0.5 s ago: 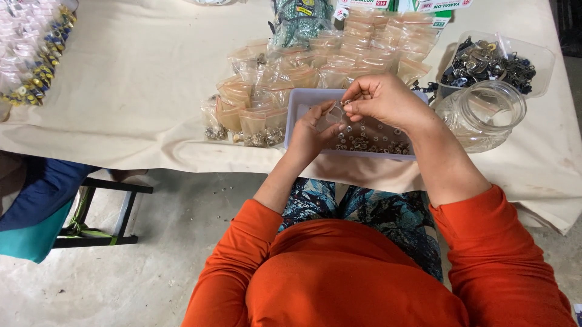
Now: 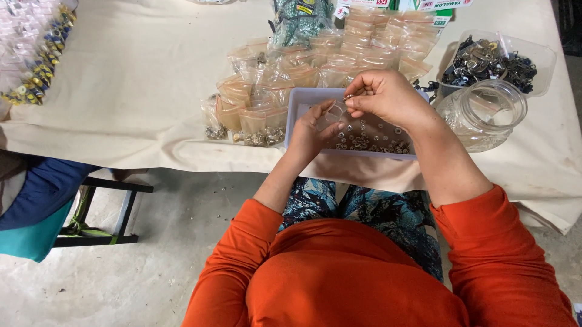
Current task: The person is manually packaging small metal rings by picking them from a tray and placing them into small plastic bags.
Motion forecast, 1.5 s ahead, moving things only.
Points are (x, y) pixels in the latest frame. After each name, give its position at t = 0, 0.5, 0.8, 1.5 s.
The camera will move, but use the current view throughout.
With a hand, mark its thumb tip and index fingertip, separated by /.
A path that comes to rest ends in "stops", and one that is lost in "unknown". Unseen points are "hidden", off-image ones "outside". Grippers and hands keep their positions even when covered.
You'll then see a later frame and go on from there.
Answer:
right hand: (352, 105)/(349, 95) (350, 107)/(343, 100) (348, 109)/(341, 105) (357, 99)/(346, 98)

